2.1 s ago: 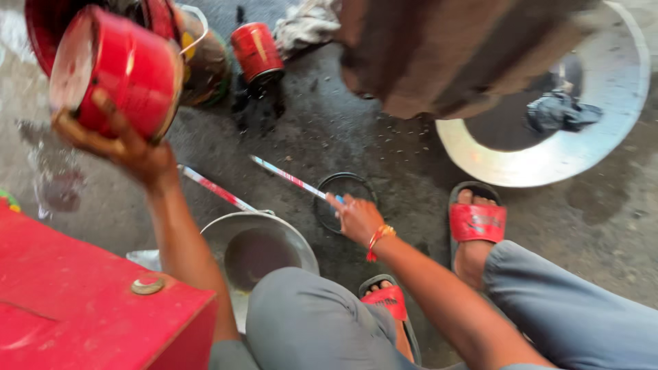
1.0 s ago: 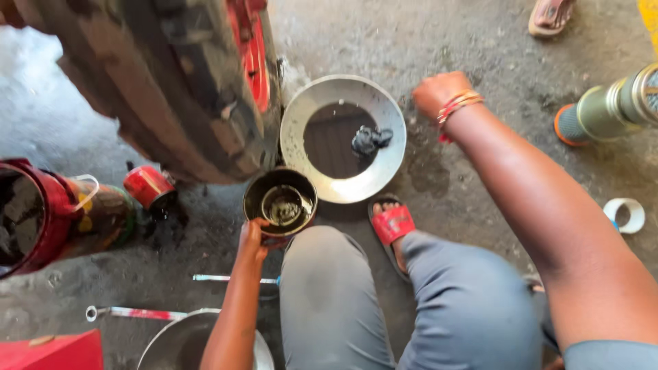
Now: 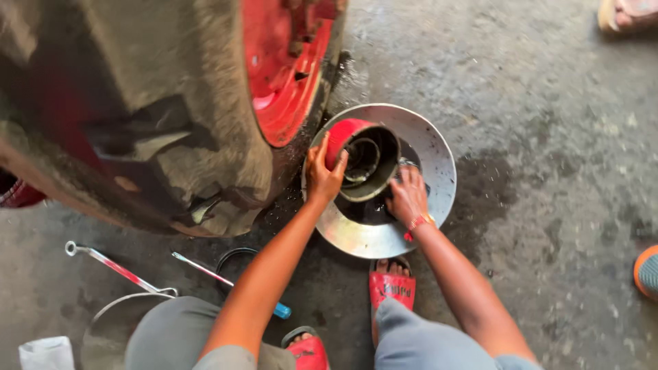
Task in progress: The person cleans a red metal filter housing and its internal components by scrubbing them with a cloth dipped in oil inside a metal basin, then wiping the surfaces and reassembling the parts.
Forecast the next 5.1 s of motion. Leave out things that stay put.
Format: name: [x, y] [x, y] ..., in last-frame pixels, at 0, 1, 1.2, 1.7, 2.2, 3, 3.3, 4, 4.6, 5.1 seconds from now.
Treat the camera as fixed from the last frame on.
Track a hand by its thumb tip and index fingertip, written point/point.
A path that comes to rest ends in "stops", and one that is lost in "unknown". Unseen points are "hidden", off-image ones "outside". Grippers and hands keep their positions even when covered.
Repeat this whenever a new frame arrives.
red metal filter bowl: [361, 159] [368, 181] [363, 168] [347, 156] [355, 151] [357, 175] [358, 185] [352, 174] [347, 165] [356, 182]
dark oily cloth: [404, 168] [364, 186] [366, 193] [390, 176] [387, 179] [349, 180] [349, 179] [354, 179] [378, 182] [366, 176]
left hand: [345, 154]/[325, 132] [355, 170]/[352, 146] [348, 165]/[341, 141] [350, 163]/[339, 137] [358, 168]/[343, 131] [332, 165]/[322, 154] [333, 168]/[330, 159] [329, 167]/[318, 152] [343, 172]/[321, 142] [329, 169]/[331, 168]
right hand: [388, 200]/[385, 175] [367, 198]/[364, 197] [380, 199]/[380, 200] [382, 195]/[385, 174] [373, 204]/[368, 177] [356, 194]/[352, 175] [356, 202]/[342, 189] [364, 187]/[363, 183] [383, 193]/[373, 176] [371, 192]/[373, 178]

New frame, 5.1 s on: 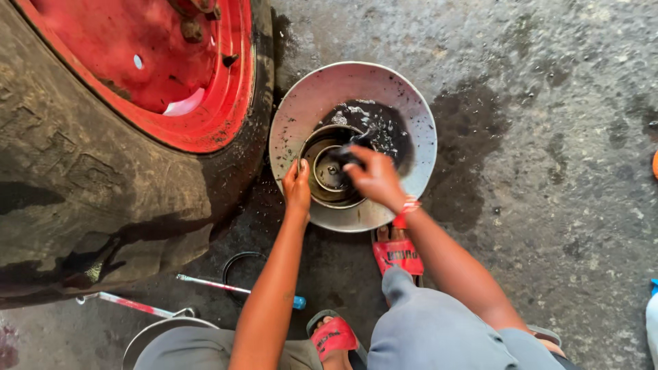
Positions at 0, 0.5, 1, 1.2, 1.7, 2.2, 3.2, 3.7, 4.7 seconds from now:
red metal filter bowl: [337, 165] [343, 175] [332, 167] [341, 170] [345, 170] [332, 172] [324, 163] [338, 165] [327, 170]
dark oily cloth: [347, 155] [330, 175] [336, 163] [327, 163] [331, 164] [359, 180] [380, 159] [333, 165] [357, 167]
left hand: [303, 161]/[309, 158] [311, 170]/[308, 159] [298, 165]/[294, 157] [303, 166]/[306, 160] [309, 166]/[310, 159] [293, 166]/[302, 164] [288, 171]/[280, 154] [318, 176]/[297, 158] [296, 171]/[285, 159]
right hand: [353, 172]/[352, 157] [337, 191]/[324, 177] [348, 170]/[341, 157] [322, 175]/[323, 166] [330, 176]/[329, 165] [385, 183]/[367, 173] [384, 157]/[380, 144] [321, 170]/[318, 162] [364, 180]/[354, 161]

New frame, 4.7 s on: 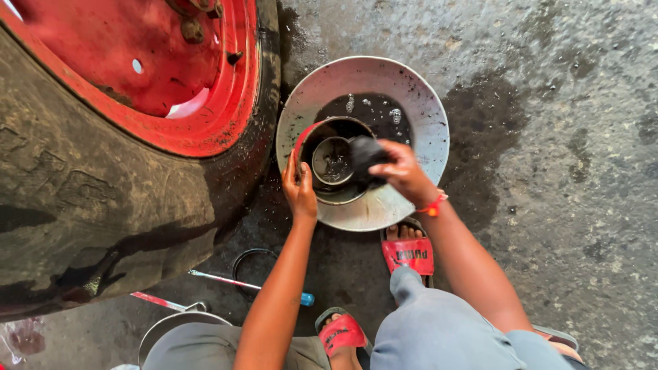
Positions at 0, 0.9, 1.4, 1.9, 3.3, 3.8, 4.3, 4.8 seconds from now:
red metal filter bowl: [336, 159] [332, 159] [344, 176] [334, 146] [341, 151] [322, 155] [327, 147] [337, 145]
dark oily cloth: [367, 157] [383, 139] [389, 149] [395, 161] [342, 159] [360, 151] [369, 157] [380, 149]
left hand: [305, 161]/[294, 148] [287, 161]/[311, 154] [299, 160]/[326, 152] [305, 159]/[285, 132] [326, 162]/[301, 140] [313, 155]/[288, 137] [330, 172]/[298, 141] [333, 176]/[296, 148]
right hand: [374, 171]/[364, 152] [370, 163]/[367, 139] [368, 164]/[371, 144] [400, 164]/[397, 148] [343, 152]/[341, 149] [373, 164]/[360, 148] [365, 175]/[365, 144] [378, 165]/[370, 146]

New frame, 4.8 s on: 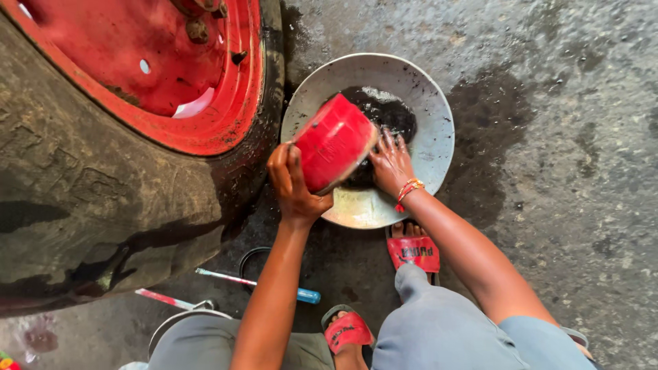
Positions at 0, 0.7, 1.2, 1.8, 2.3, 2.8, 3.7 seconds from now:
red metal filter bowl: [334, 144] [334, 159] [345, 166] [355, 183] [352, 172] [352, 186] [339, 152]
dark oily cloth: [378, 147] [383, 145] [328, 161] [329, 185] [349, 162] hidden hidden
left hand: [332, 175]/[293, 147] [299, 156]/[292, 152] [311, 162]/[306, 153] [321, 165]/[322, 154] [318, 161]/[311, 145] [334, 166]/[331, 146] [311, 163]/[297, 137]
right hand: [377, 162]/[369, 144] [383, 162]/[397, 141] [322, 148]/[342, 158] [330, 184]/[338, 179] [344, 151]/[366, 168] [333, 207]/[340, 202] [341, 220]/[340, 181]

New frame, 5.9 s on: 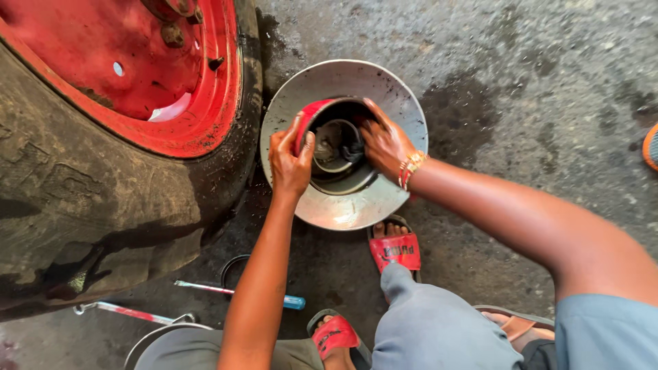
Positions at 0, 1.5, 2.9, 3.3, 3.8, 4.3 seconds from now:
red metal filter bowl: [339, 144] [329, 164] [325, 158] [329, 153] [337, 161] [336, 162]
dark oily cloth: [355, 147] [359, 130] [370, 153] [387, 154] [326, 162] [334, 156]
left hand: [312, 135]/[300, 116] [304, 158]/[290, 141] [320, 183]/[287, 153] [289, 162]/[283, 153] [309, 164]/[295, 150] [313, 163]/[294, 149]
right hand: [377, 152]/[372, 138] [383, 138]/[383, 133] [369, 155]/[364, 139] [381, 144]/[379, 146] [338, 169]/[315, 152] [317, 159]/[324, 149]

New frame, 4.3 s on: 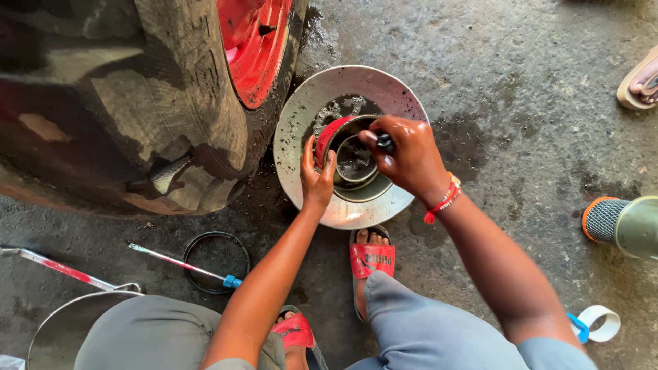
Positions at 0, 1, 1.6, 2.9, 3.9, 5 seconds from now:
red metal filter bowl: [353, 157] [358, 159] [344, 145] [353, 140] [352, 141] [366, 152]
dark oily cloth: [383, 142] [355, 156] [385, 146] [378, 154] [371, 154] [369, 153]
left hand: [332, 153]/[312, 136] [347, 162]/[316, 138] [326, 145]/[290, 121] [338, 143]/[294, 112] [332, 149]/[281, 115] [342, 157]/[294, 118]
right hand: [367, 140]/[374, 133] [346, 165]/[359, 165] [383, 151]/[394, 146] [386, 164]/[388, 154] [382, 159]/[387, 144] [353, 188]/[353, 169]

